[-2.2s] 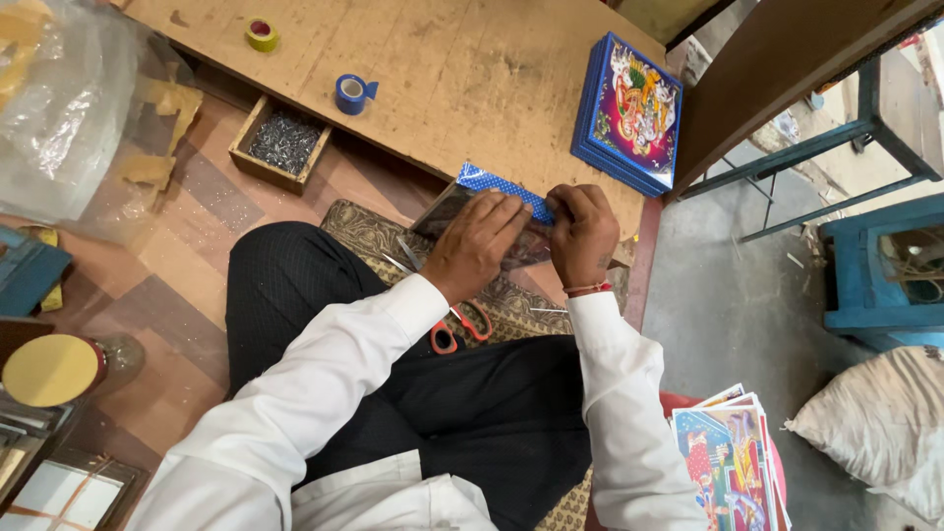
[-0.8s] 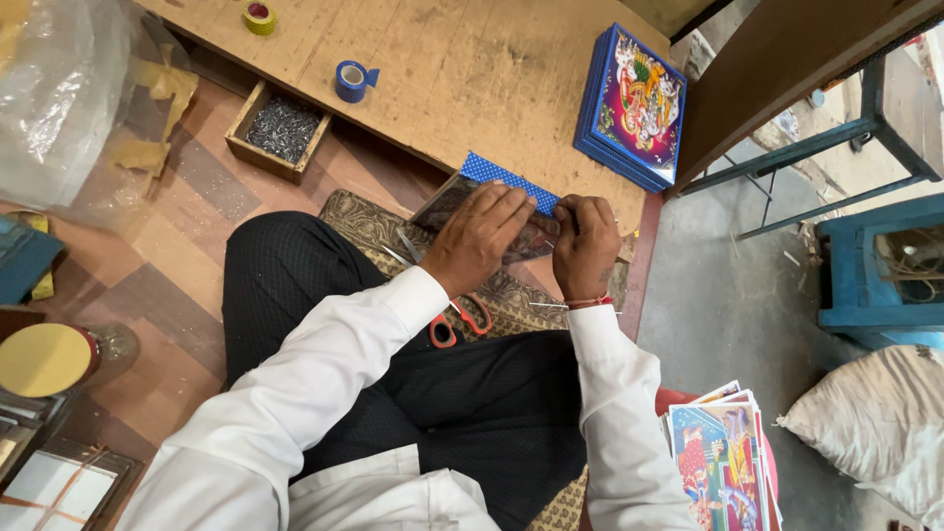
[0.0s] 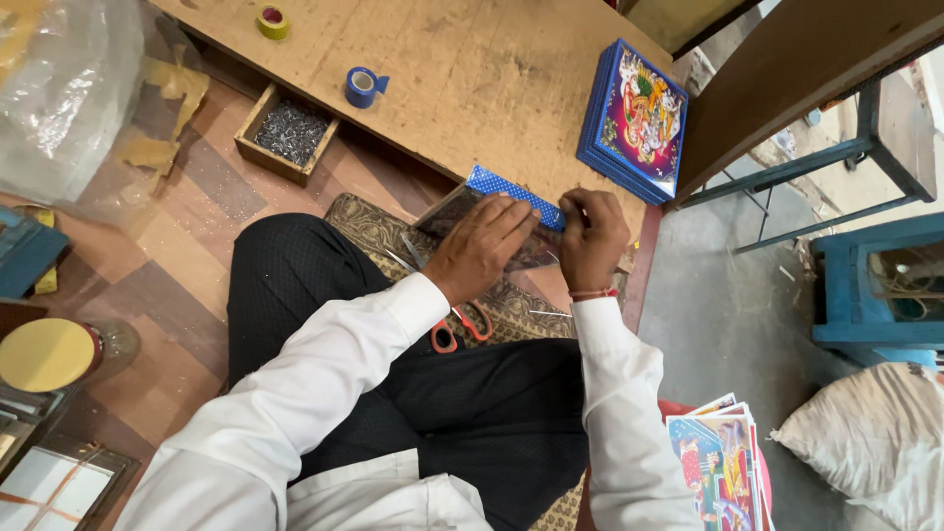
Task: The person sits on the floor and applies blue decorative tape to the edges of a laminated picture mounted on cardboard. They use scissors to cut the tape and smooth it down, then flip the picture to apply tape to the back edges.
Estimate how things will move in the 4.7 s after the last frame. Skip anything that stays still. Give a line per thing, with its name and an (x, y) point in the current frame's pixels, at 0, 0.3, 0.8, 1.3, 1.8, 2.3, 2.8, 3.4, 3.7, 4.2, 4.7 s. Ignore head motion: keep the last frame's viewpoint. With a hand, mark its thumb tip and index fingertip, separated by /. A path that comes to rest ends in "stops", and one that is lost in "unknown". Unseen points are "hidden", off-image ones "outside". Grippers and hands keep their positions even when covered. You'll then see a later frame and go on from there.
laminated deity picture on cardboard: (509, 236) (514, 235) (514, 237) (512, 237) (517, 234) (510, 226) (507, 229) (503, 230) (494, 223) stops
left hand: (513, 237)/(532, 211) (513, 227)/(526, 203) (513, 231)/(528, 208) (508, 235)/(525, 208) (499, 223)/(523, 197) (478, 211)/(511, 185) (490, 207)/(520, 190) (495, 198)/(498, 194) (458, 180)/(458, 168) (464, 169)/(448, 142) (463, 149)/(461, 134)
right hand: (570, 202)/(569, 200) (560, 212)/(562, 210) (556, 213)/(559, 212) (559, 203)/(562, 202) (550, 267)/(550, 266) (610, 219)/(610, 213) (539, 221)/(541, 198) (527, 215)/(533, 202) (561, 229)/(566, 221) (576, 219)/(568, 216) (581, 213)/(569, 202)

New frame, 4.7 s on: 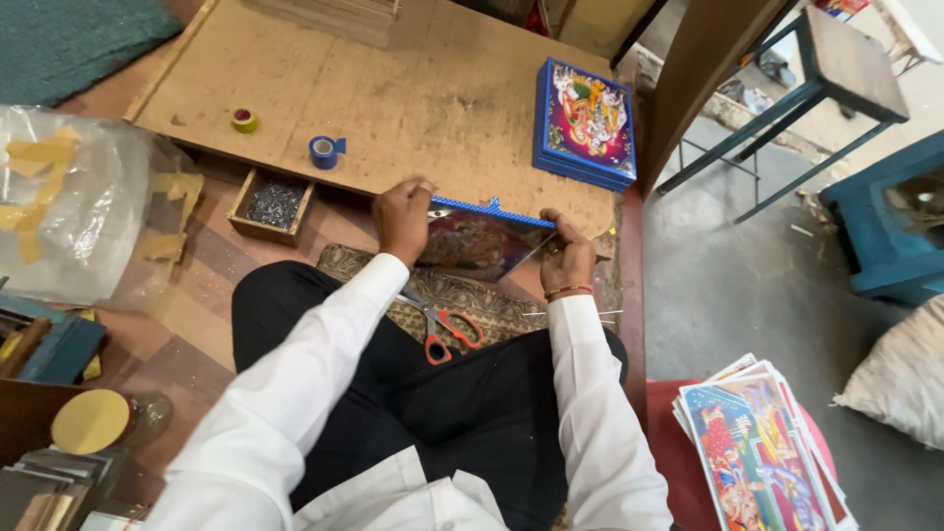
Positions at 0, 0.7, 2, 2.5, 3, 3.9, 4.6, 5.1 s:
laminated deity picture on cardboard: (478, 240) (474, 246) (484, 250) (480, 254) (480, 257) (475, 257) (480, 241) (510, 170)
left hand: (432, 184)/(429, 172) (491, 229)/(494, 206) (507, 205)/(497, 206) (505, 206)/(491, 209) (499, 208)/(493, 212) (498, 212)/(496, 201) (446, 209)/(444, 204) (427, 131)/(392, 112)
right hand: (563, 217)/(549, 209) (448, 270)/(465, 271) (506, 237)/(522, 220) (501, 233)/(514, 217) (501, 236)/(510, 221) (503, 235)/(506, 222) (556, 233)/(556, 224) (622, 201)/(616, 195)

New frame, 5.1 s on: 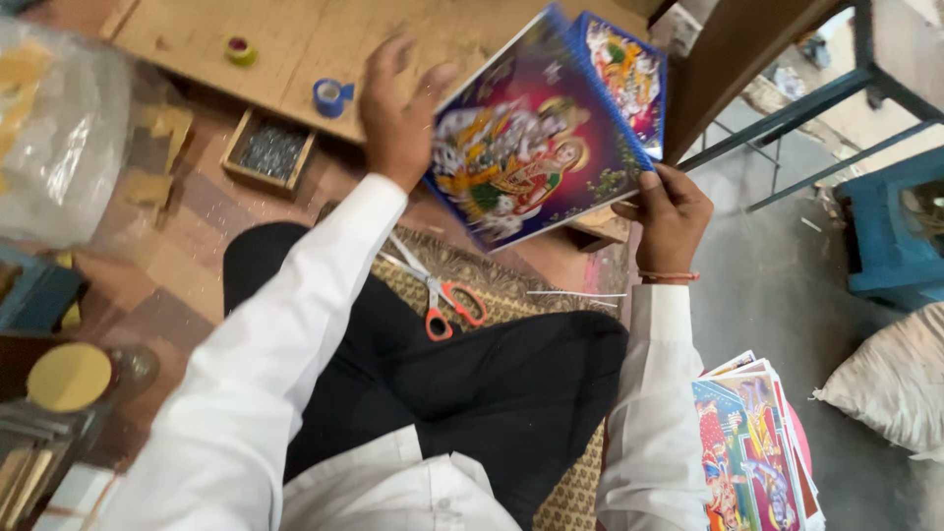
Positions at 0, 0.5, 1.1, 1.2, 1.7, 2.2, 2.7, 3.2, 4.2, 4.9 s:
laminated deity picture on cardboard: (528, 136) (492, 140) (468, 145) (452, 149) (417, 101) (350, 37) (365, 44) (377, 44) (398, 67) (420, 95)
orange-handled scissors: (435, 286) (435, 286) (435, 286) (435, 286) (425, 291) (473, 269) (465, 302) (461, 306) (468, 288) (505, 267)
left hand: (445, 85)/(407, 59) (421, 181)/(428, 156) (406, 222)/(413, 204) (413, 236)/(425, 216) (408, 217)/(425, 202) (399, 213)/(409, 187) (413, 220)/(424, 195) (412, 225)/(426, 193) (417, 250)/(431, 225) (419, 265)/(433, 236)
right hand: (643, 182)/(637, 175) (584, 223)/(621, 198) (521, 223)/(510, 205) (514, 227)/(501, 211) (428, 305)/(442, 289) (485, 295)/(441, 273) (450, 370)/(431, 288) (419, 361)/(438, 293) (422, 327)/(444, 266) (465, 317)/(471, 241)

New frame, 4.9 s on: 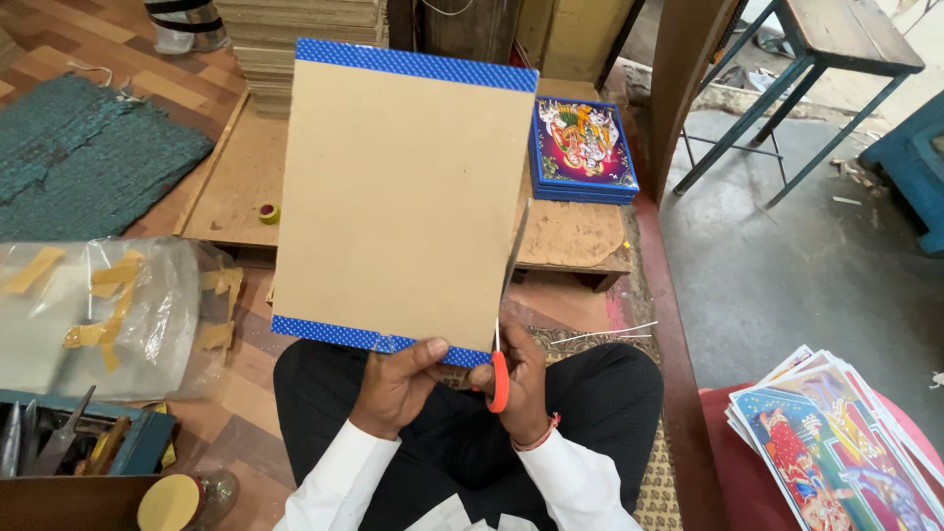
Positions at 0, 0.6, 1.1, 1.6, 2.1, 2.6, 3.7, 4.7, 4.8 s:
laminated deity picture on cardboard: (401, 204) (414, 218) (429, 224) (425, 224) (430, 238) (435, 253) (419, 256) (449, 242) (452, 243)
orange-handled scissors: (499, 322) (508, 308) (525, 300) (515, 308) (527, 296) (535, 295) (545, 287) (482, 370) (482, 370)
left hand: (435, 341)/(443, 313) (440, 350)/(454, 321) (447, 361)/(461, 331) (442, 362)/(455, 328) (441, 369)/(455, 334) (436, 381)/(452, 349) (421, 383)/(431, 351) (458, 305)/(469, 270) (453, 318)/(445, 268)
right hand: (480, 376)/(479, 308) (485, 355)/(486, 303) (498, 340)/(504, 297) (487, 356)/(494, 301) (504, 342)/(501, 287) (499, 326)/(509, 293) (519, 314)/(516, 291) (535, 289)/(524, 294) (532, 291)/(525, 301)

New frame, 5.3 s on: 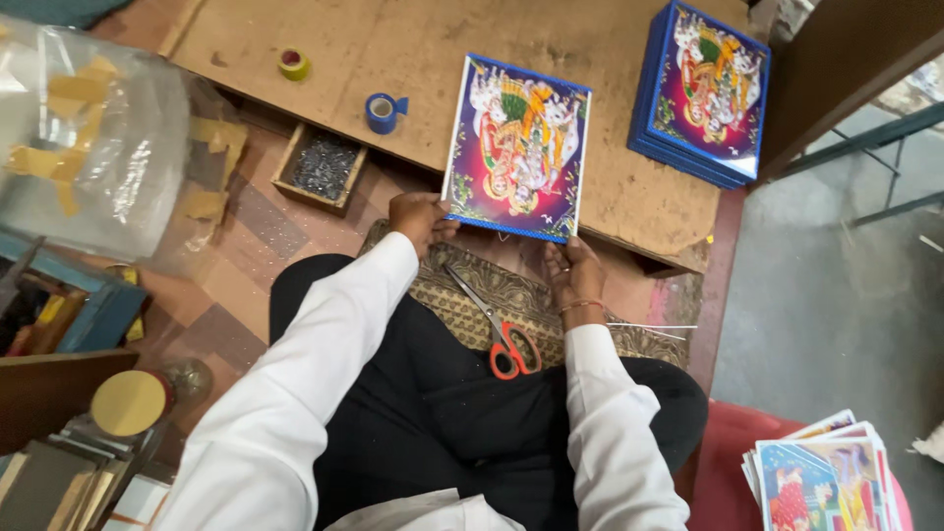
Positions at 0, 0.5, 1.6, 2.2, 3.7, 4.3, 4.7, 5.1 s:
laminated deity picture on cardboard: (519, 148) (554, 184) (534, 152) stops
blue tape roll: (382, 114) (382, 114) (382, 114) (489, 211) (412, 212) stops
left hand: (452, 198)/(450, 193) (485, 214)/(481, 211) (383, 136)/(368, 98) (468, 217)/(468, 203) (422, 229)/(401, 216) (418, 226)/(408, 213) (420, 225)/(411, 214) (425, 231)/(415, 219)
right hand: (576, 229)/(567, 224) (542, 246)/(546, 235) (607, 236)/(607, 222) (532, 252)/(532, 232) (599, 259)/(595, 266) (598, 254)/(594, 264) (599, 254)/(596, 263) (606, 253)/(603, 262)

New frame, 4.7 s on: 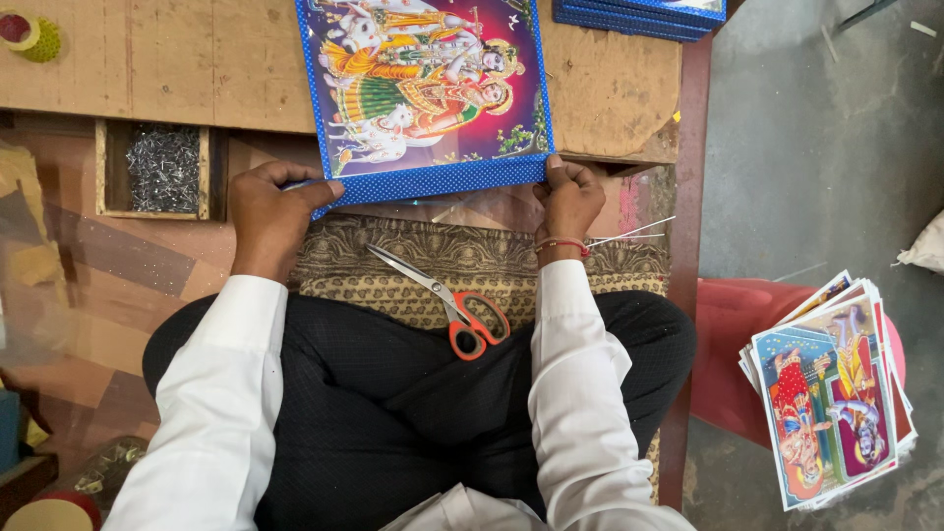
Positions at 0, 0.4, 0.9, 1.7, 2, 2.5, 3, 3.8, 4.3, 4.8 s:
orange-handled scissors: (447, 298) (447, 298) (447, 298) (447, 298) (447, 298) (447, 298) (447, 298) (462, 288) (407, 306) (397, 267)
blue tape roll: (304, 196) (317, 197) (330, 180) (333, 198) (320, 196) (335, 184) (364, 185) (369, 188) (376, 183) (385, 179)
left hand: (337, 189)/(322, 177) (348, 192)/(331, 180) (359, 177)/(342, 166) (353, 177)/(339, 168) (346, 178)/(335, 168) (359, 165)/(353, 157) (378, 162)/(371, 160) (389, 161)/(391, 155) (388, 153)/(384, 155) (394, 149)/(394, 156)
right hand: (555, 155)/(554, 167) (563, 152)/(561, 162) (573, 148)/(571, 158) (567, 152)/(569, 152) (569, 150)/(567, 145) (574, 138)/(568, 126) (485, 189)/(500, 128) (487, 313)/(482, 279) (438, 305)/(414, 312) (414, 265)/(404, 259)

